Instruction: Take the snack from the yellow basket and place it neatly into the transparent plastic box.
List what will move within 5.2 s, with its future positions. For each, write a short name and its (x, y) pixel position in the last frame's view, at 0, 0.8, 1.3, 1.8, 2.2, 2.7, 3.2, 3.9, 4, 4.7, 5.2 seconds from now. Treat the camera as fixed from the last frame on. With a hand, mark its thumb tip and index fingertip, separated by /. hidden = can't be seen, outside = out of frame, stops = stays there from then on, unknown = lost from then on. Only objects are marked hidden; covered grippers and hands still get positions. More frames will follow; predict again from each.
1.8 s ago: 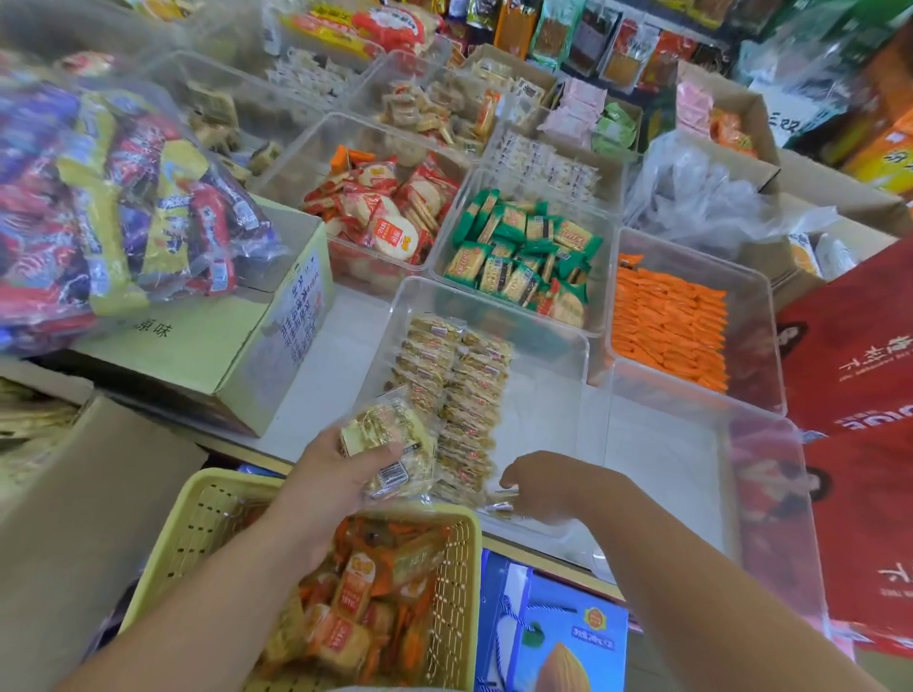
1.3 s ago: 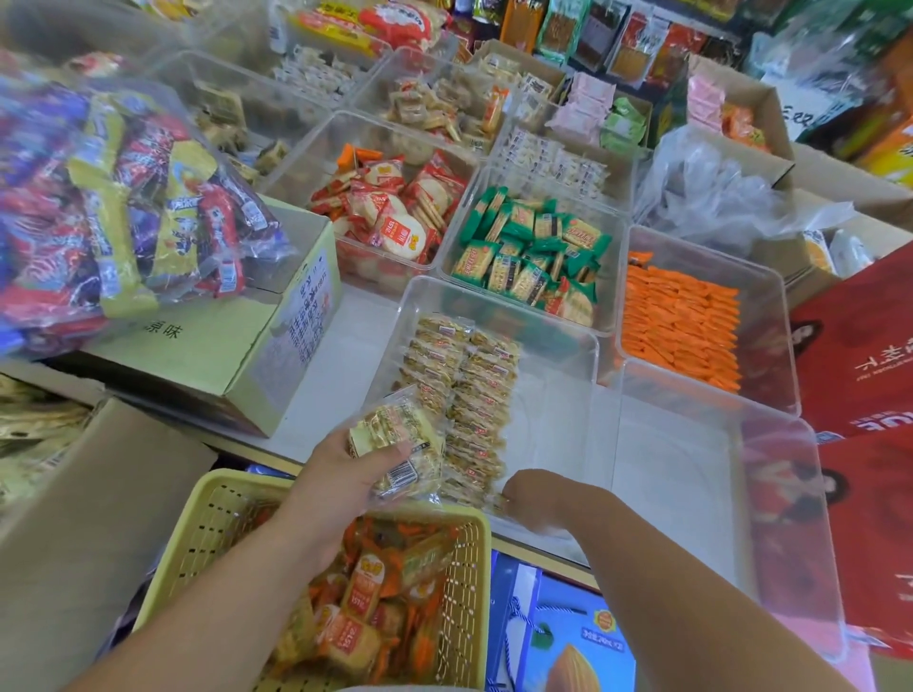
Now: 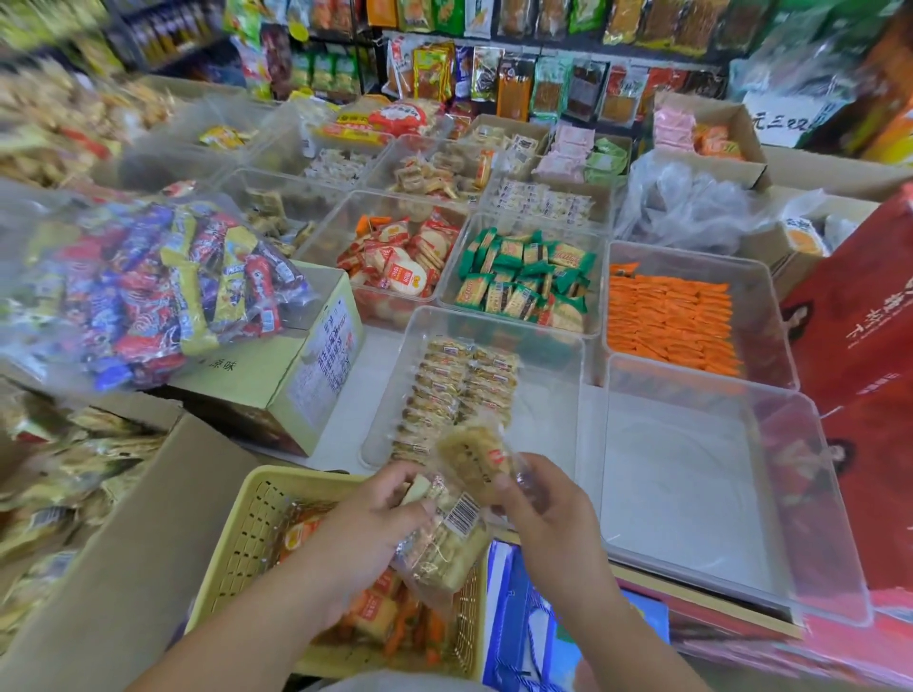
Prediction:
pale yellow cracker packet: (475, 457) (462, 484) (528, 459) (511, 486) (505, 479) hidden hidden (520, 486) (520, 486) hidden hidden
pale yellow cracker packet: (444, 537) (431, 532) (416, 476) (397, 476) (403, 460) (468, 480) (461, 491) (519, 445) (516, 455) (502, 474) (527, 472)
left hand: (429, 503)/(446, 485) (439, 450)/(441, 467) (403, 466)/(408, 455) (384, 472)/(389, 454) (380, 462)/(393, 447) (411, 439)/(459, 496) (445, 485)/(440, 475) (424, 457)/(380, 410) (422, 455)/(375, 408) (419, 454)/(375, 407) (334, 541)/(316, 496)
right hand: (494, 476)/(490, 466) (499, 504)/(493, 458) (538, 455)/(531, 448) (528, 477)/(530, 486) (502, 459)/(519, 463) (495, 481)/(487, 472) (471, 536)/(489, 462) (553, 453)/(531, 443) (547, 458)/(531, 453) (506, 469)/(514, 471) (437, 487)/(434, 462)

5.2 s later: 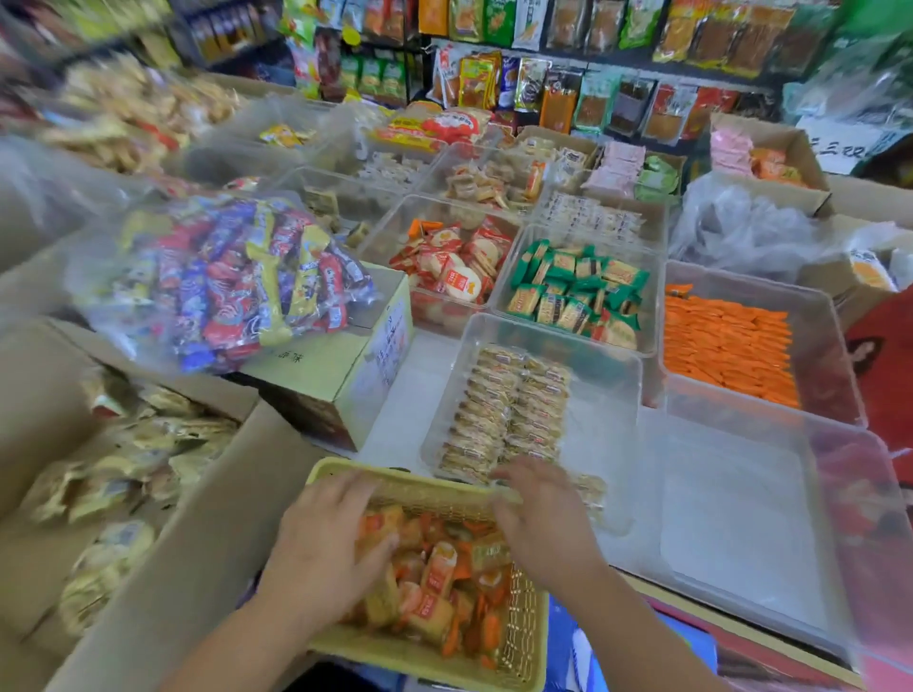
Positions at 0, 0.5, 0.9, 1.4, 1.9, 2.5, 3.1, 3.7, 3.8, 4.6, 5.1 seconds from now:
pale yellow cracker packet: hidden hidden (68, 610) (77, 609) (80, 601) (68, 610) outside (349, 620) (385, 606) (579, 430) (559, 455)
pale yellow cracker packet: hidden hidden (51, 596) (51, 596) (60, 594) outside outside outside outside (457, 422) (454, 412)
pale yellow cracker packet: hidden hidden hidden hidden hidden hidden outside (217, 511) (249, 504) (452, 462) (453, 460)
left hand: (395, 539)/(374, 494) (66, 582)/(59, 536) (63, 610)/(128, 505) (83, 623)/(123, 551) (71, 623)/(115, 577) (54, 637)/(111, 587) outside/(68, 491) (372, 596)/(389, 555) (365, 530)/(405, 537) (439, 422)/(436, 419) (436, 423)/(439, 415)
right hand: (495, 495)/(490, 468) (114, 560)/(126, 523) (78, 569)/(104, 540) (91, 566)/(113, 539) (93, 566)/(117, 539) (95, 566)/(118, 537) (83, 523)/(77, 433) (394, 653)/(350, 579) (431, 638)/(396, 568) (598, 436)/(578, 422) (589, 458)/(585, 469)

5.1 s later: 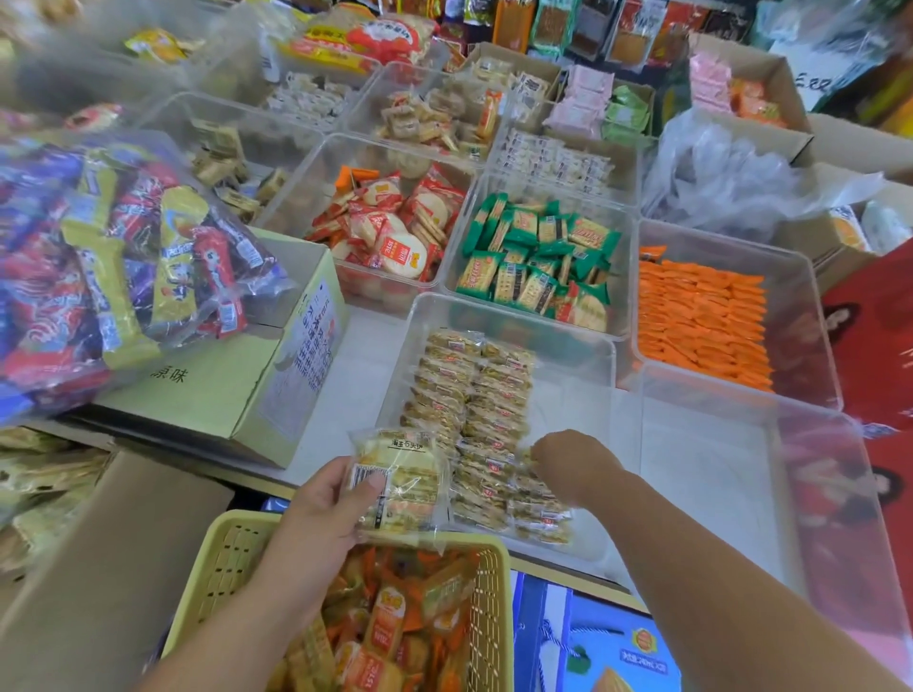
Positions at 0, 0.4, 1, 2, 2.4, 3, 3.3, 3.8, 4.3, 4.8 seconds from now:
pale yellow cracker packet: (531, 464) (525, 471) (546, 474) stops
pale yellow cracker packet: (398, 482) (399, 483) (438, 583) (476, 635) (544, 575) (560, 423) (545, 435) (527, 453) (547, 456) (547, 456)
pale yellow cracker packet: (404, 514) (405, 516) (445, 647) outside (536, 593) (441, 488) (426, 492) (426, 495) (491, 543) (540, 616)
left hand: (379, 469)/(384, 450) (388, 465)/(380, 453) (370, 500)/(418, 520) (441, 596)/(412, 620) (500, 587)/(505, 562) (396, 482)/(415, 472) (383, 489)/(400, 485) (393, 495)/(403, 483) (434, 551)/(468, 512) (479, 568)/(427, 474)
right hand: (564, 465)/(560, 479) (544, 474)/(541, 480) (465, 628)/(453, 553) (533, 589)/(546, 540) (529, 574)/(518, 502) (567, 426)/(551, 400) (573, 433)/(544, 426) (533, 444)/(534, 445) (512, 497)/(484, 469) (529, 581)/(524, 493)

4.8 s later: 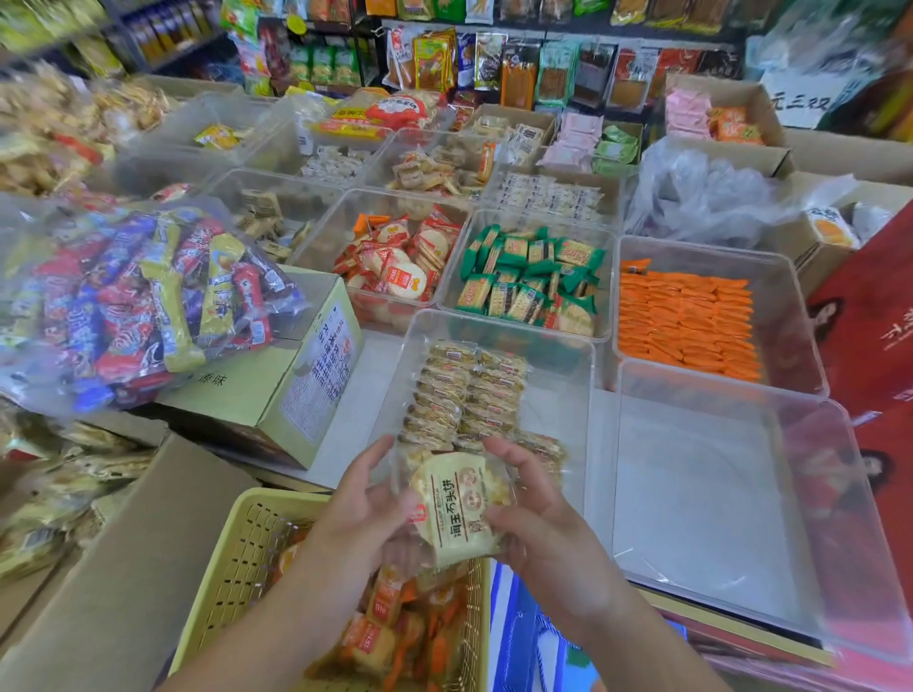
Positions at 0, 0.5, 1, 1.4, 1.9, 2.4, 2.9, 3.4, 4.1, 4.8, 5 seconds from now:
pale yellow cracker packet: (456, 507) (452, 465) (535, 398) (521, 426) (519, 430) (538, 427) stops
pale yellow cracker packet: hidden hidden hidden hidden hidden hidden (117, 560) (117, 560) (117, 560) (97, 514) outside
pale yellow cracker packet: (27, 542) (27, 542) (27, 542) (27, 542) (27, 542) (27, 542) (27, 542) (27, 542) (24, 556) outside outside
left hand: (431, 498)/(400, 435) (454, 474)/(440, 473) (414, 465)/(363, 412) (417, 467)/(365, 409) (418, 465)/(364, 408) (314, 529)/(297, 481) (15, 562)/outside (37, 559)/(20, 498) (13, 580)/(1, 543) outside outside
right hand: (478, 515)/(477, 447) (431, 505)/(454, 436) (563, 414)/(543, 404) (531, 426)/(538, 426) (522, 431)/(531, 428) (384, 490)/(394, 453) (34, 579)/(66, 522) (44, 584)/(62, 553) (58, 579)/(84, 526) (94, 565)/(113, 547) outside

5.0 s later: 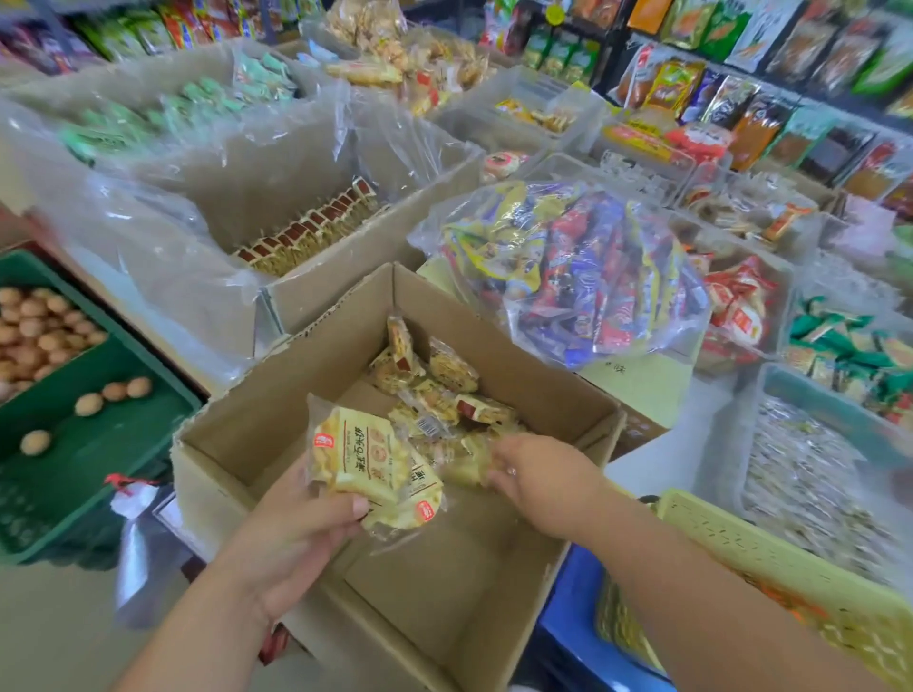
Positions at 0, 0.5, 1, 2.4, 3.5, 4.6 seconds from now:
pale yellow cracker packet: (469, 459) (767, 492) outside (893, 495) (856, 503) (878, 513)
pale yellow cracker packet: (355, 454) (694, 489) outside (858, 488) (847, 484) outside
pale yellow cracker packet: (407, 498) (711, 559) outside (854, 533) (843, 532) outside
left hand: (370, 512)/(378, 443) (676, 562)/(667, 484) outside/(873, 530) (835, 494)/(813, 470) (831, 488)/(800, 468) (882, 519)/outside
right hand: (485, 465)/(498, 471) (830, 496)/(837, 461) outside outside (886, 498)/(874, 500) outside

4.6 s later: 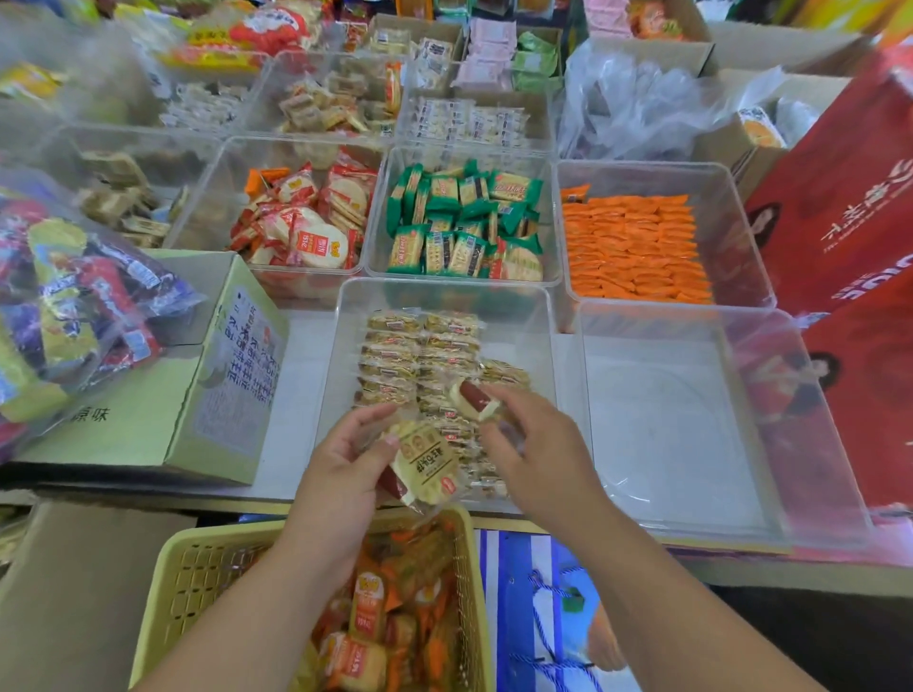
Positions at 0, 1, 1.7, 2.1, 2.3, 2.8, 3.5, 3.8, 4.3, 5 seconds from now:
pale yellow cracker packet: (475, 399) (488, 365) (502, 356) (502, 356) (502, 356) hidden hidden hidden hidden hidden
pale yellow cracker packet: (424, 464) (390, 440) (416, 417) (500, 322) (489, 335) (483, 353) hidden hidden hidden hidden
left hand: (395, 436)/(404, 407) (368, 431)/(365, 401) (390, 395)/(410, 394) (385, 434)/(312, 388) (389, 439)/(306, 384) (383, 439)/(308, 382) outside outside outside outside
right hand: (483, 424)/(470, 385) (513, 366)/(507, 377) (442, 445)/(414, 400) (537, 318)/(504, 308) (521, 324)/(496, 319) (495, 353)/(492, 346) outside outside outside outside

